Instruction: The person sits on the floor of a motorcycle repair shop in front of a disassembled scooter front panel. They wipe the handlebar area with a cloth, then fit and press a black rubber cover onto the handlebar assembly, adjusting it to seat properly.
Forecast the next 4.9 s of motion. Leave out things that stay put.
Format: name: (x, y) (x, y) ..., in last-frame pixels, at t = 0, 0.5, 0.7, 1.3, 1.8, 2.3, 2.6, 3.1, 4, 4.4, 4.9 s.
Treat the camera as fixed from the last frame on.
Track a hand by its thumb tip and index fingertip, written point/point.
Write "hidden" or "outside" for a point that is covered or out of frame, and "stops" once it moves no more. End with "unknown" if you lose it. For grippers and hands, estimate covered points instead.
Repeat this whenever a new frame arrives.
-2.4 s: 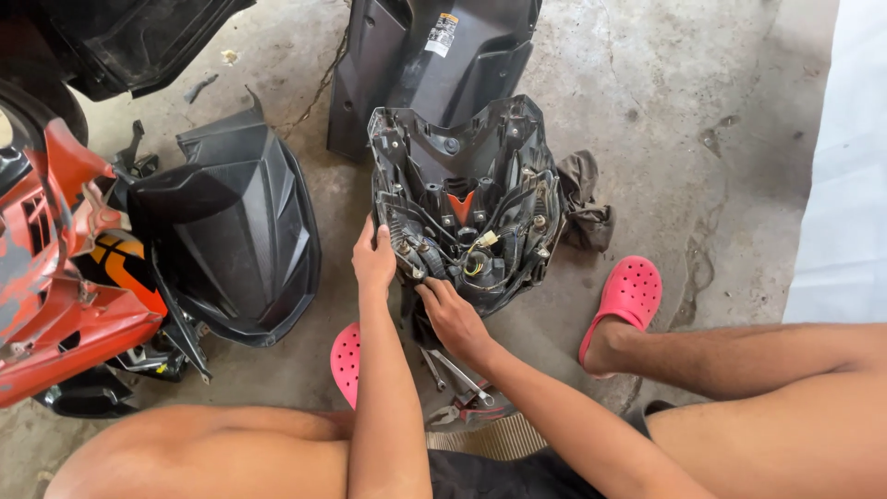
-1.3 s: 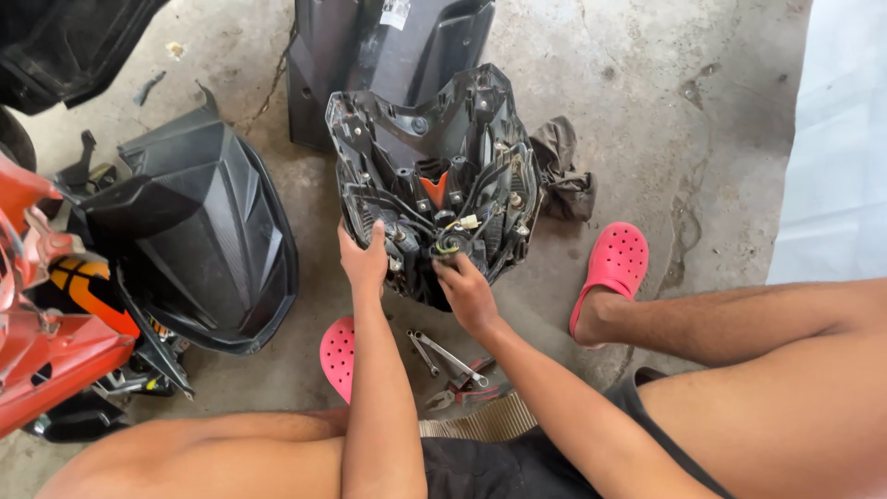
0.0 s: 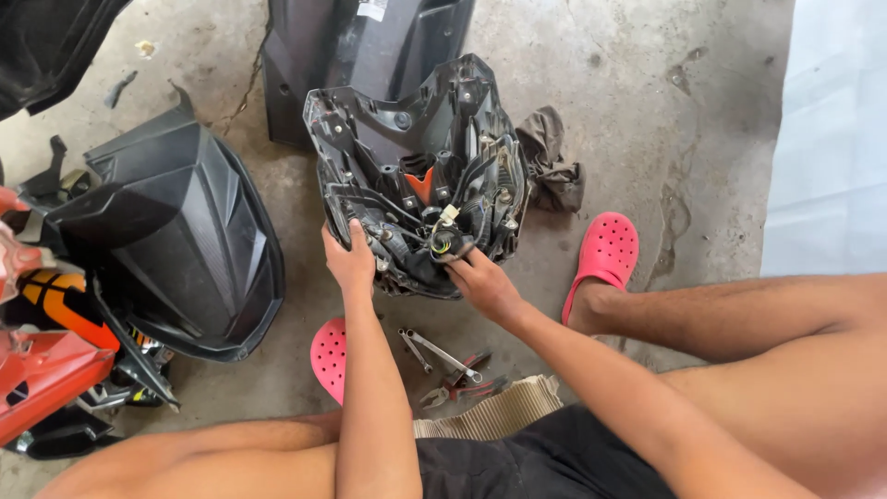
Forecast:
small black cloth: (435, 269) (453, 228) (437, 217) (439, 182) (388, 206) (343, 210) (349, 212) (370, 213) (340, 150) (325, 118) (333, 124)
left hand: (357, 219)/(336, 217) (352, 222)/(335, 223) (349, 219)/(333, 225) (340, 229)/(333, 230) stops
right hand: (447, 272)/(444, 263) (467, 230)/(460, 218) (450, 224)/(445, 208) (428, 227)/(463, 228) (398, 208)/(400, 208) (359, 219)/(361, 218) (367, 221)/(365, 226) (383, 205)/(378, 213) (360, 184)/(334, 169) (347, 159)/(316, 142) (350, 167)/(324, 160)

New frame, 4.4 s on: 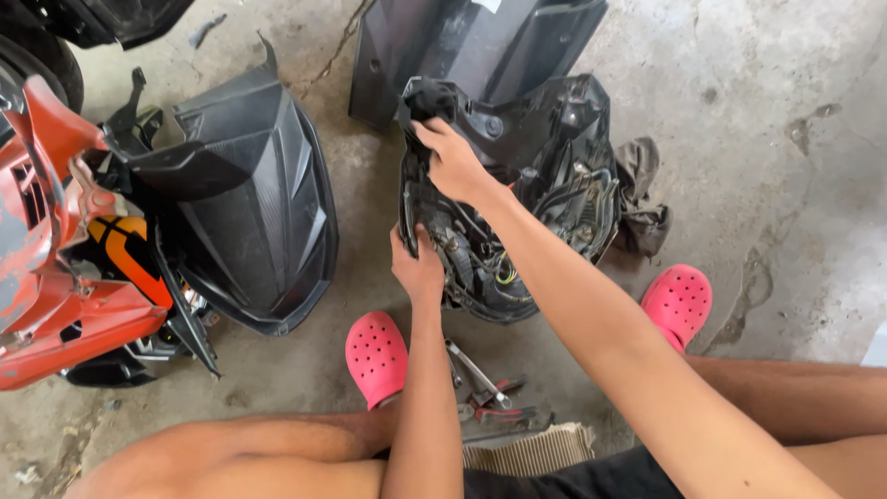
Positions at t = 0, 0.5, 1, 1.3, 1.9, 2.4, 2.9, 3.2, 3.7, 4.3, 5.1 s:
small black cloth: (428, 105) (436, 114) (456, 144) (477, 137) (479, 169) (503, 165) (591, 85) (548, 142) (554, 165) (566, 202) (558, 209)
right hand: (439, 152)/(413, 128) (443, 163)/(417, 149) (459, 162)/(461, 142) (447, 156)/(457, 135) (469, 172)/(466, 166) (520, 161)/(520, 163) (577, 121)/(579, 110) (567, 150)/(582, 157) (563, 164)/(568, 171) (587, 227)/(589, 229) (574, 209)/(586, 215)

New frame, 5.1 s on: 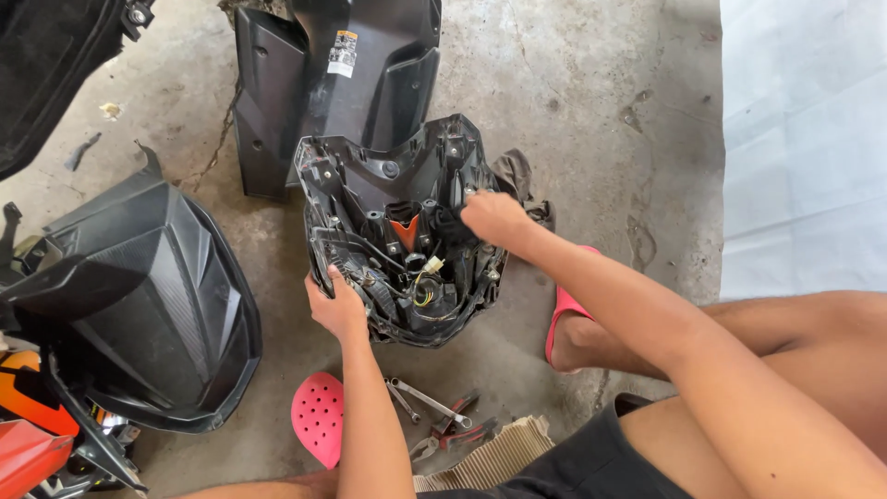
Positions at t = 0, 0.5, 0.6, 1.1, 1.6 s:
small black cloth: (453, 225) (459, 212) (469, 184) (476, 185) (477, 233)
right hand: (467, 220)/(479, 223) (483, 202)/(489, 206) (488, 198)/(496, 198) (491, 201)/(503, 205) (500, 234)/(495, 232)

